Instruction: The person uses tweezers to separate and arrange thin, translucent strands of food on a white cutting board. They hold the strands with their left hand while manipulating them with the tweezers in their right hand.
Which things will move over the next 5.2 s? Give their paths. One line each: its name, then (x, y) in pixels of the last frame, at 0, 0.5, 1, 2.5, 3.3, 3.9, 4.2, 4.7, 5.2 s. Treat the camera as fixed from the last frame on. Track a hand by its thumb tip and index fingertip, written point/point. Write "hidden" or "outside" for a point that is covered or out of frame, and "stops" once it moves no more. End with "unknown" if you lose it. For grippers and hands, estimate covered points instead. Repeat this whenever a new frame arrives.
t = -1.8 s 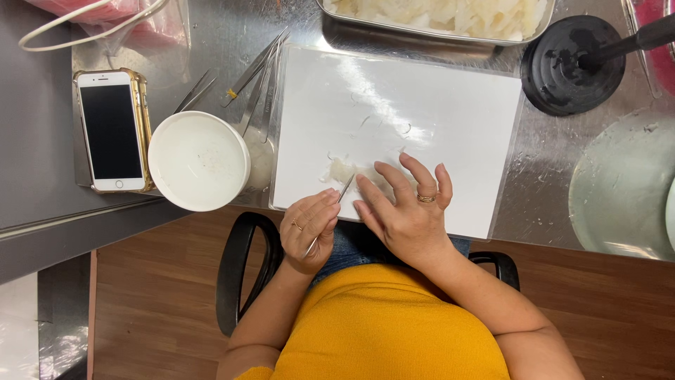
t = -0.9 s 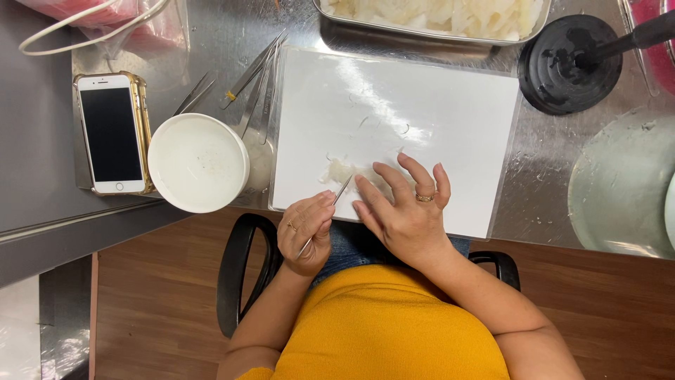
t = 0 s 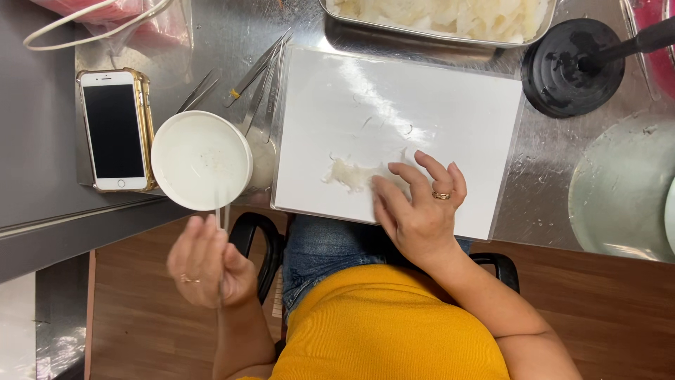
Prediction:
silver metal tweezers: (223, 241) (327, 220) (335, 215) (335, 214) (336, 214) (329, 219) (250, 226) (326, 221) (339, 215)
left hand: (229, 246)/(223, 229) (335, 226)/(338, 214) (342, 218)/(345, 206) (343, 214)/(346, 204) (340, 216)/(345, 206) (333, 224)/(338, 213) (256, 243)/(253, 225) (335, 231)/(336, 218) (349, 222)/(352, 210)
right hand: (378, 187)/(378, 184) (371, 194)/(364, 183) (370, 193)/(363, 182) (370, 195)/(364, 181) (370, 195)/(364, 181) (369, 195)/(374, 173) (368, 195)/(370, 175) stops

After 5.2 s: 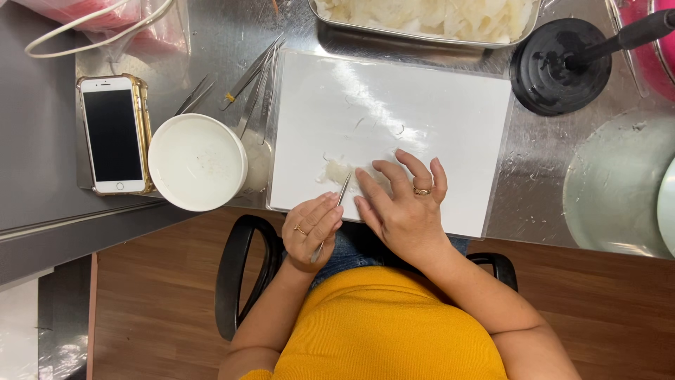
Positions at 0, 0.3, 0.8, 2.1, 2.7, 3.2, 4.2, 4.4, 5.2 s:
silver metal tweezers: (332, 214) (333, 214) (330, 216) (322, 217) (227, 236) (316, 220) (328, 213) stops
left hand: (342, 221)/(344, 209) (342, 219)/(344, 208) (339, 219)/(341, 208) (326, 223)/(331, 213) (233, 237)/(228, 224) (324, 225)/(328, 212) (337, 217)/(341, 205) stops
right hand: (358, 195)/(360, 174) (358, 195)/(360, 174) (358, 196)/(359, 173) (349, 183)/(351, 171) (363, 183)/(372, 187) (355, 193)/(352, 184) (356, 193)/(353, 178) (356, 193)/(353, 178) (357, 193)/(358, 174)

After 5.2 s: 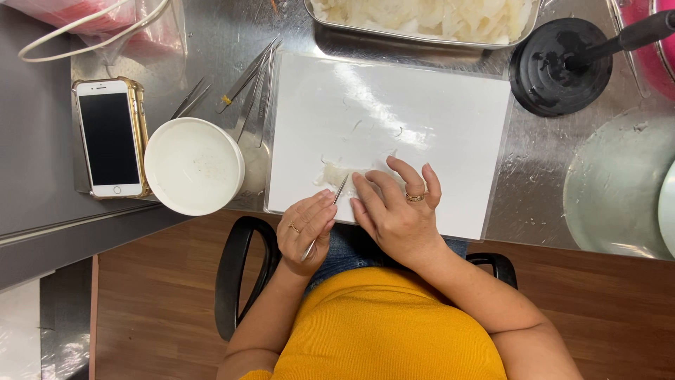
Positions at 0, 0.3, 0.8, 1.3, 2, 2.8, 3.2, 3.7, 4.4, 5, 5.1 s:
silver metal tweezers: (325, 216) (324, 217) (323, 216) (324, 215) (324, 216) (315, 218) (309, 222) (286, 229) (305, 223) (318, 220) (319, 220)
left hand: (334, 220)/(338, 208) (332, 221)/(336, 209) (332, 218)/(334, 206) (331, 216)/(334, 204) (331, 215)/(334, 205) (320, 219)/(326, 208) (314, 221)/(321, 211) (287, 233)/(297, 220) (310, 228)/(312, 218) (324, 223)/(328, 211) (325, 222)/(329, 211)
right hand: (355, 197)/(356, 178) (355, 197)/(356, 178) (355, 197)/(356, 178) (356, 197)/(355, 178) (355, 198)/(355, 178) (354, 190)/(351, 175) (346, 175)/(348, 183) (357, 180)/(359, 179) (356, 197)/(354, 183) stops

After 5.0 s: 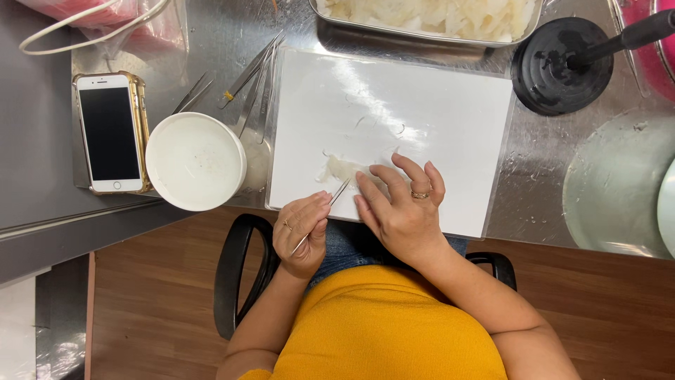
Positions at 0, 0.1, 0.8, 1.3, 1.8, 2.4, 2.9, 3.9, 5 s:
silver metal tweezers: (321, 216) (321, 216) (320, 216) (316, 216) (203, 234) (367, 217) (336, 210) (310, 211) (307, 220)
translucent clump of food strands: (361, 171) (361, 171) (361, 171) (361, 171) (382, 177) (408, 181) (400, 182) (356, 180) (347, 177)
left hand: (327, 219)/(331, 208) (328, 219)/(331, 207) (326, 218)/(331, 209) (322, 219)/(327, 209) (214, 233)/(205, 220) (376, 225)/(381, 212) (342, 216)/(344, 203) (316, 217)/(319, 205) (313, 225)/(317, 213)
right hand: (359, 195)/(359, 178) (359, 195)/(359, 178) (359, 194)/(360, 177) (358, 195)/(360, 178) (399, 194)/(416, 165) (409, 186)/(419, 179) (412, 179)/(423, 184) (356, 184)/(361, 163) (354, 184)/(362, 170)

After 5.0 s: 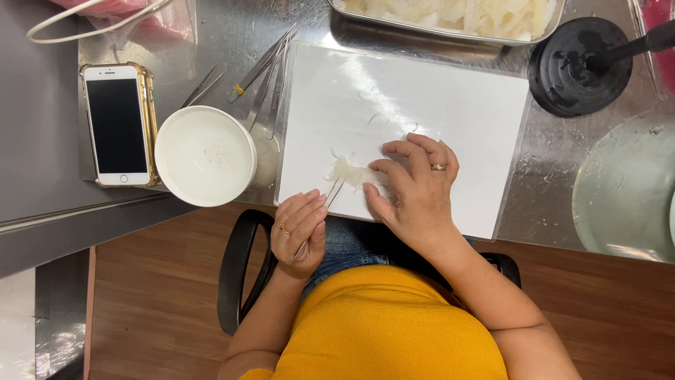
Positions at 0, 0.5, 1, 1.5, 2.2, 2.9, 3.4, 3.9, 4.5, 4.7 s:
translucent clump of food strands: (365, 175) (346, 172) (347, 168) (347, 168) (351, 168) (352, 165) (354, 165) (365, 169) stops
left hand: (324, 223)/(328, 211) (323, 216)/(326, 204) (330, 215)/(333, 203) (332, 212)/(335, 198) (328, 212)/(331, 200) (332, 210)/(335, 198) (325, 218)/(329, 206) stops
right hand: (366, 182)/(375, 168) (353, 166)/(362, 166) (357, 159)/(366, 163) (359, 158)/(367, 164) (361, 153)/(372, 161) (363, 150)/(373, 159) (362, 168)/(368, 173) (364, 197)/(363, 184) (361, 191)/(357, 182) (362, 191)/(357, 182)

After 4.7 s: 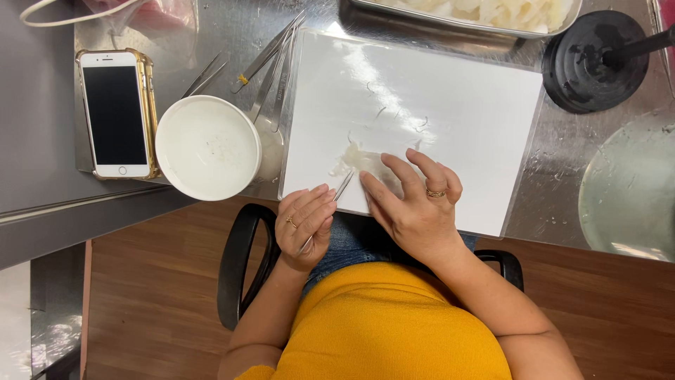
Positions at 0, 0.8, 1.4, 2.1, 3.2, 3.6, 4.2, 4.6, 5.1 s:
silver metal tweezers: (326, 212) (328, 211) (327, 211) (321, 213) (218, 223) (315, 217) (330, 212) stops
left hand: (332, 218)/(338, 207) (334, 217)/(339, 205) (335, 215)/(340, 203) (326, 219)/(333, 208) (230, 227)/(222, 213) (319, 229)/(324, 216) (338, 217)/(342, 204) stops
right hand: (370, 188)/(365, 178) (370, 188)/(366, 178) (371, 188)/(366, 178) (360, 180)/(364, 165) (374, 174)/(387, 184) (369, 186)/(362, 182) stops

